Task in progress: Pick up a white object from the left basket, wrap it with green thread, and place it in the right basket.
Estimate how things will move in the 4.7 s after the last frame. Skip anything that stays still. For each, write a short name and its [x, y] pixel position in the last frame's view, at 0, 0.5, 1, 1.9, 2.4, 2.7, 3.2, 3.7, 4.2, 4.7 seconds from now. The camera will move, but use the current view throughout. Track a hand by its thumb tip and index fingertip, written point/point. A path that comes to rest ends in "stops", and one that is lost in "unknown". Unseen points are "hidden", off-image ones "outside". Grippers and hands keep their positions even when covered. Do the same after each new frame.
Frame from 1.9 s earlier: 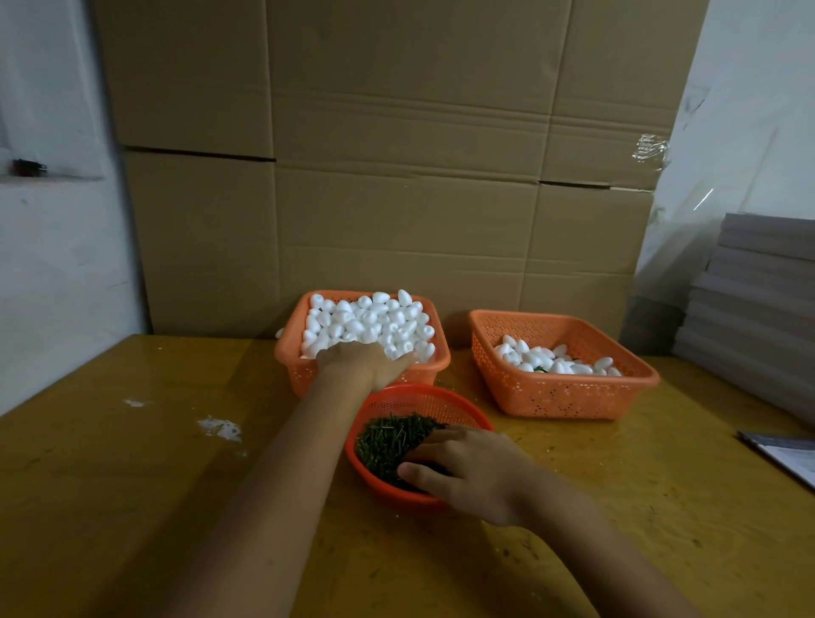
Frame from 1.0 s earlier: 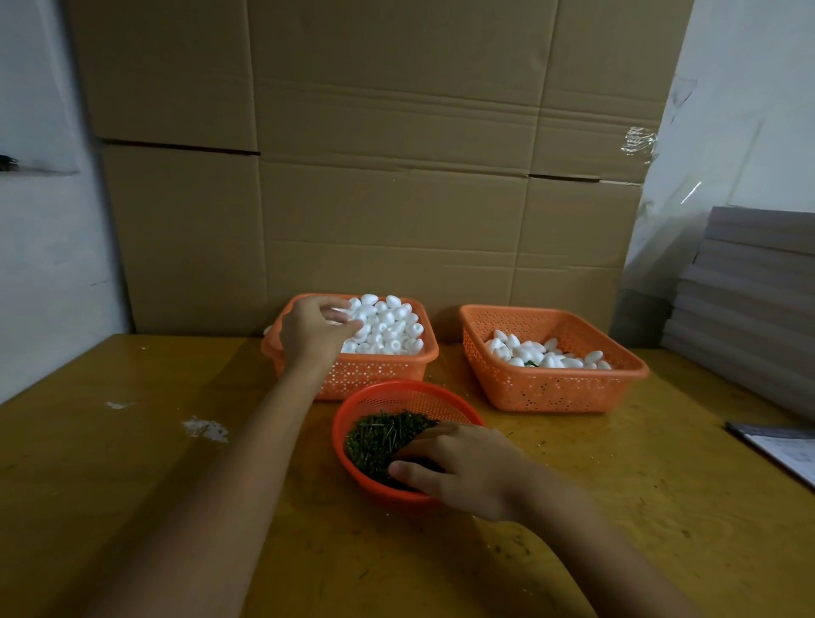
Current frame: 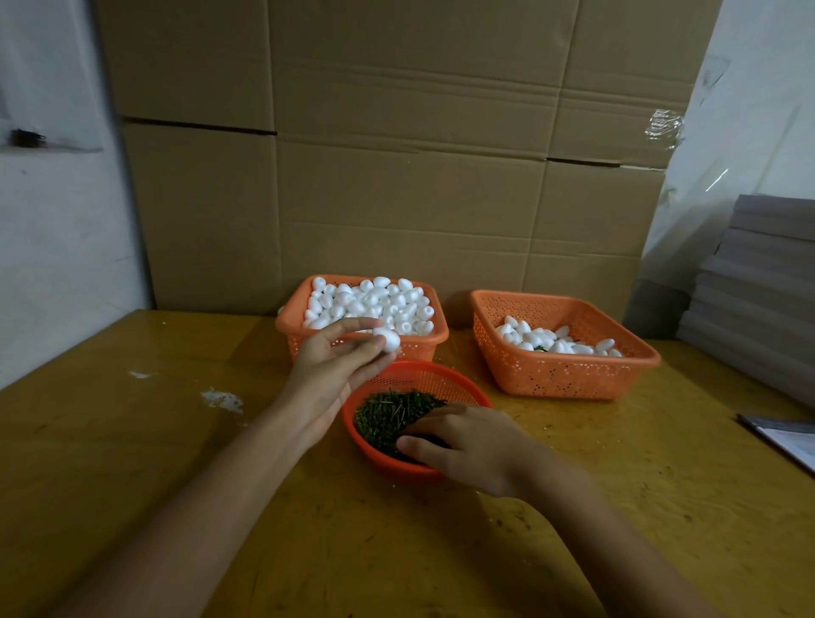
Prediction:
white foam egg: [386, 340] [391, 341] [401, 351] [397, 358] [398, 351] [403, 352] [405, 358] [411, 363] [461, 346] hidden
short green stem: hidden hidden hidden hidden hidden [426, 390] [428, 371] [428, 373] [478, 357] hidden
left hand: [383, 341]/[380, 325] [390, 351]/[391, 328] [407, 371]/[401, 328] [411, 363]/[408, 341] [393, 337]/[397, 343] [397, 344]/[399, 342] [397, 352]/[401, 341] [404, 361]/[409, 351] [418, 372]/[416, 341] [414, 375]/[420, 362]
right hand: [401, 438]/[405, 434] [403, 438]/[406, 434] [404, 436]/[408, 435] [404, 435]/[411, 433] [422, 418]/[406, 407] [430, 402]/[432, 374] [438, 377]/[430, 367] [432, 384]/[438, 375] [473, 362]/[483, 357] [580, 346]/[584, 349]

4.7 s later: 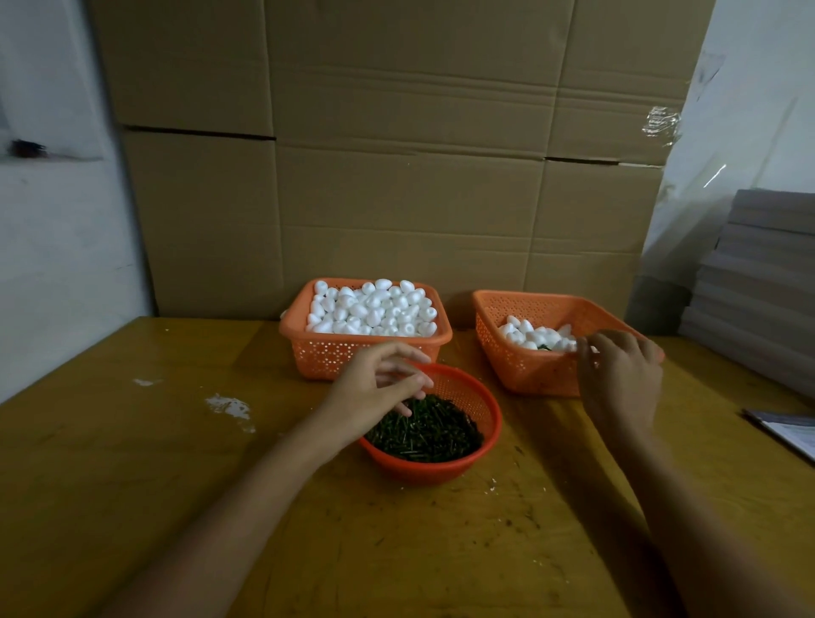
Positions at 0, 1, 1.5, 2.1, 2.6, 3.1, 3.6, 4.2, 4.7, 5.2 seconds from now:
white foam egg: hidden hidden hidden hidden [372, 315] [429, 313] [414, 341] [414, 341] [420, 351] [424, 359]
left hand: [420, 377]/[426, 364] [414, 348]/[400, 313] [406, 321]/[381, 341] [403, 323]/[378, 342] [397, 324]/[391, 323] [422, 318]/[430, 305] [414, 349]/[423, 329] [416, 349]/[423, 331] [424, 374]/[421, 332] [435, 373]/[433, 343]
right hand: [584, 344]/[588, 347] [416, 426]/[411, 426] [418, 426]/[412, 427] [418, 426]/[412, 429] [418, 426]/[412, 427] [415, 426]/[409, 428] [423, 439]/[414, 432] [425, 418]/[427, 408] stops

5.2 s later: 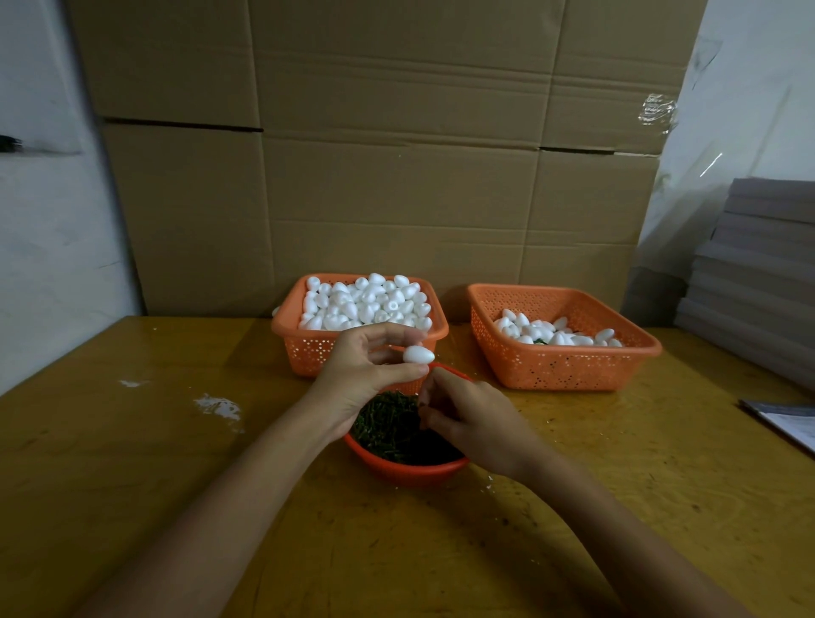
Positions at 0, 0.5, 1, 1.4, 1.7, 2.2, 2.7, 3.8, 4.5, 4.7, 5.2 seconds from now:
short green stem: hidden [433, 375] [441, 352] [441, 366] hidden hidden hidden hidden hidden hidden hidden
left hand: [429, 370]/[426, 339] [416, 343]/[416, 333] [409, 335]/[410, 329] [426, 352]/[426, 343] [427, 354]/[426, 345] [429, 347]/[431, 335] [415, 346]/[422, 354] [413, 342]/[373, 332] [409, 351]/[372, 333] [412, 350]/[367, 330] [382, 311]/[374, 279]
right hand: [423, 414]/[423, 402] [432, 385]/[436, 383] [454, 364]/[456, 361] [444, 370]/[450, 369] [443, 371]/[451, 369] [448, 367]/[454, 365] [617, 334]/[620, 329] [406, 433]/[399, 430] stops

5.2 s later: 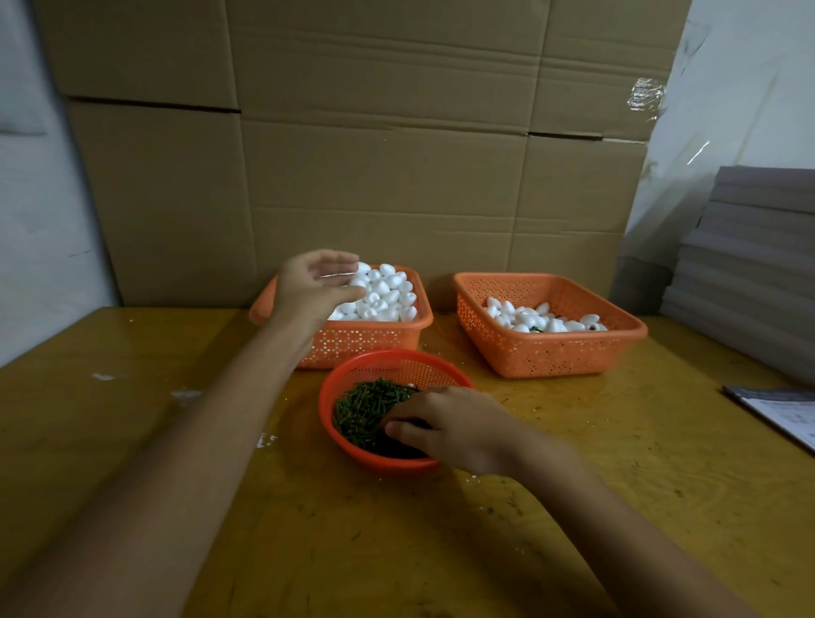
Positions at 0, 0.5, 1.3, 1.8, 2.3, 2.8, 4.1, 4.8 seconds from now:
white foam egg: hidden [378, 311] [387, 328] [387, 332] [393, 340] [403, 344] [399, 337] [422, 357]
short green stem: hidden hidden hidden hidden hidden [402, 384] [415, 351] hidden
left hand: [366, 300]/[357, 266] [371, 311]/[385, 288] [382, 326]/[388, 305] [384, 340]/[398, 321] [396, 362]/[394, 320] [410, 364]/[400, 326] [400, 340]/[398, 322] [426, 369]/[415, 317]
right hand: [389, 422]/[384, 423] [389, 421]/[382, 420] [414, 410]/[405, 396] [411, 400]/[409, 390] [413, 391]/[411, 387] [412, 391]/[407, 381] [427, 365]/[430, 356] [424, 368]/[439, 356]

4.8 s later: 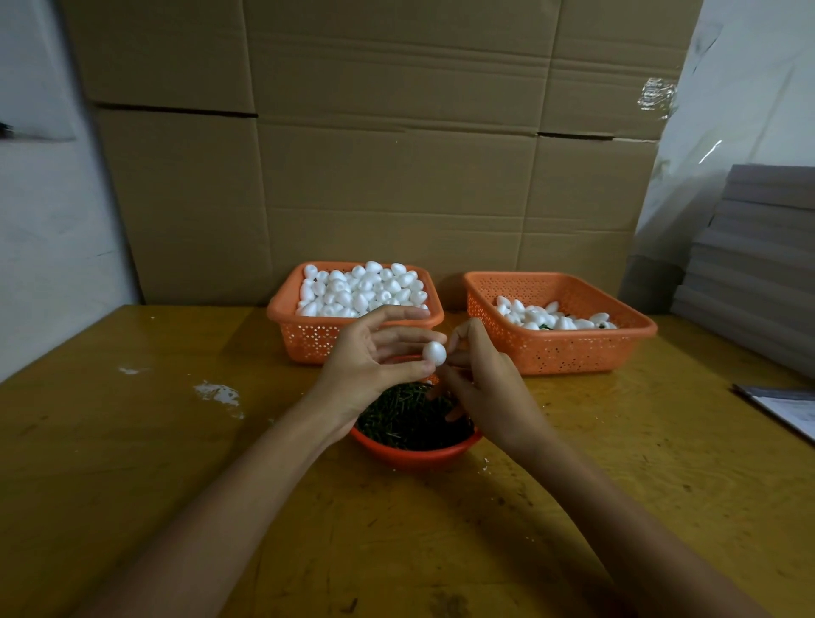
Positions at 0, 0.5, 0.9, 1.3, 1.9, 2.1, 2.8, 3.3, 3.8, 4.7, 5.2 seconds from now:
white foam egg: [434, 353] [451, 328] [674, 244] hidden hidden hidden hidden hidden hidden hidden hidden
white foam egg: hidden hidden hidden hidden hidden hidden hidden hidden [416, 317] [424, 331] [420, 340]
left hand: [439, 365]/[428, 314] [434, 349]/[424, 308] [433, 350]/[436, 332] [437, 357]/[441, 347] [397, 330]/[408, 323] [393, 332]/[377, 313] [401, 330]/[365, 348] [374, 285]/[363, 285] [414, 313]/[417, 294] [429, 349]/[432, 316] [429, 362]/[429, 325]
right hand: [437, 363]/[451, 352] [458, 351]/[467, 342] [670, 269]/[686, 266] [579, 315]/[582, 328] [409, 416]/[404, 414] [409, 417]/[402, 415] [413, 416]/[401, 413] [412, 417]/[402, 416] [411, 416]/[400, 414] [433, 417]/[420, 408] [438, 418]/[419, 415]

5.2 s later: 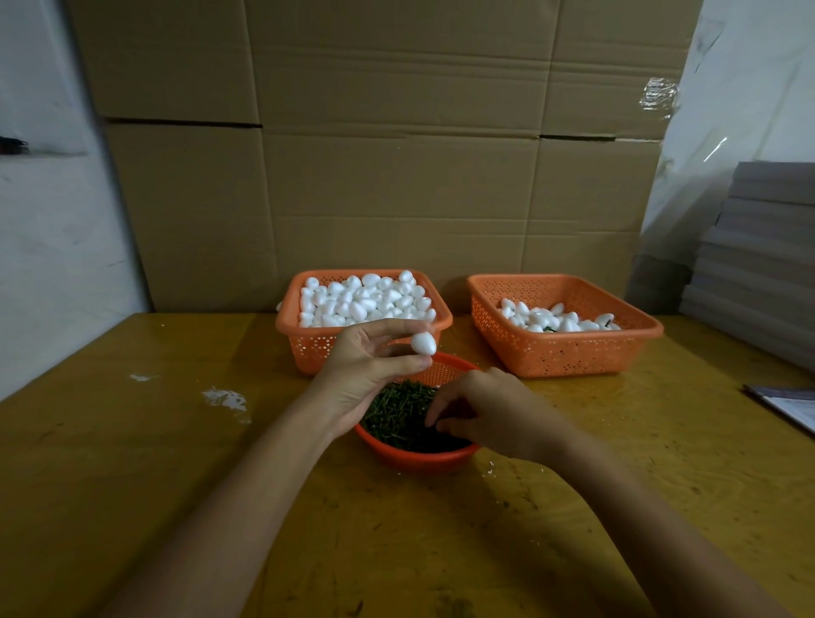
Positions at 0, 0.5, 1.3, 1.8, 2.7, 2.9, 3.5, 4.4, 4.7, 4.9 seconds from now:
white foam egg: [423, 344] [419, 338] [414, 330] [417, 336] [423, 339] [423, 338] [433, 343] [434, 340] [442, 351] [443, 354]
short green stem: hidden hidden [446, 357] [458, 345] [450, 340] [450, 340] [452, 346] [455, 345] hidden hidden
left hand: [432, 366]/[432, 330] [431, 346]/[429, 330] [404, 322]/[415, 322] [409, 330]/[423, 317] [414, 335]/[425, 323] [413, 335]/[424, 324] [427, 348]/[433, 330] [430, 342]/[434, 315] [440, 356]/[438, 325] [442, 359]/[437, 326]
right hand: [443, 422]/[424, 419] [442, 396]/[438, 393] [461, 366]/[446, 350] [463, 357]/[461, 351] [467, 347]/[458, 340] [466, 345]/[469, 341] [459, 351]/[456, 345] [452, 349]/[459, 345] [439, 367]/[441, 359] [440, 366]/[439, 358]

